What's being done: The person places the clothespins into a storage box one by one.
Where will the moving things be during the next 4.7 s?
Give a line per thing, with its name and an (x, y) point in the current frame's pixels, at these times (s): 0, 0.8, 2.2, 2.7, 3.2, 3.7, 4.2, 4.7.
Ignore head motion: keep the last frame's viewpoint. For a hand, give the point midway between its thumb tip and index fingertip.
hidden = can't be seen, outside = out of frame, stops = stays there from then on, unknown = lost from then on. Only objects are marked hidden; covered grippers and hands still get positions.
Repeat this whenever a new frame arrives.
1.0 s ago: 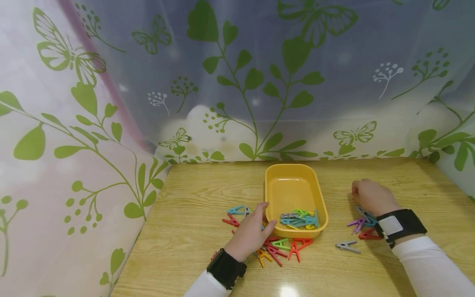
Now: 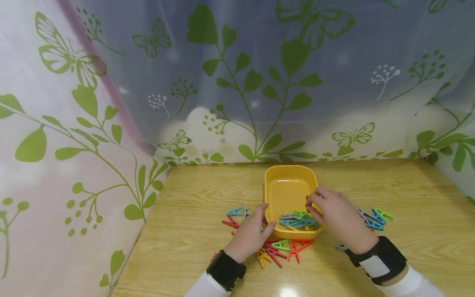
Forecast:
red clothespin: (308, 199) hidden (304, 224) stops
green clothespin: (383, 214) (383, 214) (383, 214) (383, 214) (382, 210) (350, 197) (310, 215) (306, 221)
right hand: (304, 206) (299, 224) (382, 206) unknown

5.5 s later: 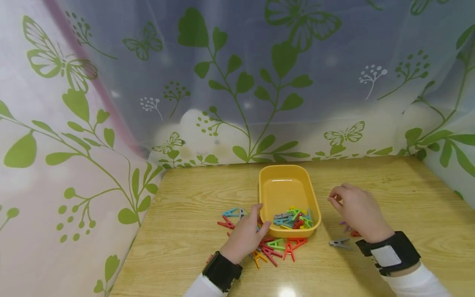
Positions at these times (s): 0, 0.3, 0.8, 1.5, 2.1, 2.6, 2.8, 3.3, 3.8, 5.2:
gray clothespin: (354, 211) (354, 211) (354, 211) (354, 208) (347, 192) (311, 203) (305, 214) (304, 216) (301, 217) (307, 218)
right hand: (326, 199) (347, 203) (358, 208) (359, 208) (350, 196) (318, 204) (311, 209) (309, 212) (308, 214) (363, 203)

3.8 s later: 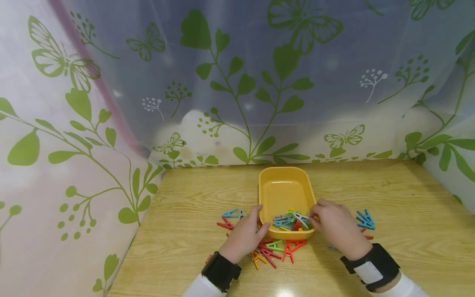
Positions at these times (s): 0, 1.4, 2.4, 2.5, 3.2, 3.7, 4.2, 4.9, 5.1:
blue clothespin: (367, 218) (367, 218) (369, 217) (369, 217) (346, 195) (310, 211) (303, 219) (303, 220) (306, 222)
right hand: (307, 216) (362, 205) (363, 213) (363, 213) (343, 192) (307, 207) (304, 217) (304, 217) (311, 210)

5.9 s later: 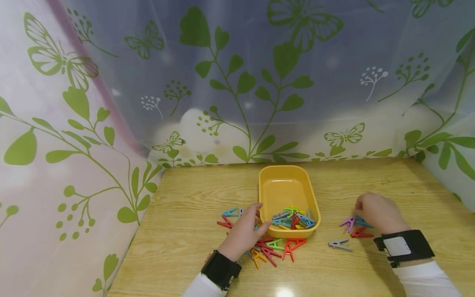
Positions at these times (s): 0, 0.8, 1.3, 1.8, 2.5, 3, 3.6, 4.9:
blue clothespin: (363, 222) (360, 216) (334, 198) (308, 213) (303, 219) (304, 221) (305, 222) (310, 221)
right hand: (350, 209) (353, 206) (327, 195) (302, 208) (297, 215) (299, 217) (299, 218) (341, 214)

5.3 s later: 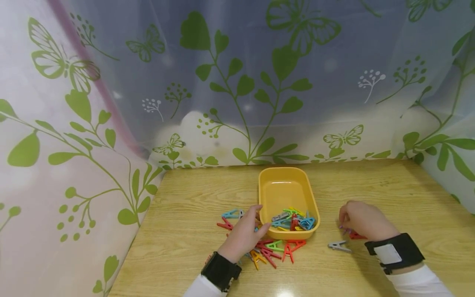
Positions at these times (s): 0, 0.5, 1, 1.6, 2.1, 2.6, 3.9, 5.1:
purple clothespin: (345, 228) (345, 229) (330, 221) (310, 212) (303, 222) (303, 223) (307, 222) (307, 222)
gray clothespin: (339, 246) (339, 246) (339, 246) (339, 246) (339, 246) (339, 246) (339, 246) (337, 229)
right hand: (336, 220) (336, 220) (335, 211) (304, 205) (298, 218) (298, 220) (333, 232) (338, 224)

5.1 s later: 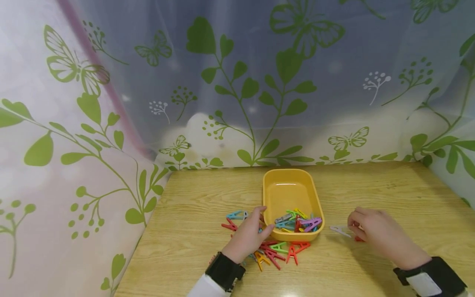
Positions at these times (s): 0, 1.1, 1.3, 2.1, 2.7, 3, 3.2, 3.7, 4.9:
gray clothespin: (341, 231) (305, 213) stops
red clothespin: (360, 239) (360, 239) (360, 239) (360, 239) (360, 239) (360, 239) (367, 238) (361, 234) (307, 216)
right hand: (343, 226) (310, 208) (309, 208) (312, 208) (347, 215) (360, 223) (363, 227) (362, 226) (312, 209)

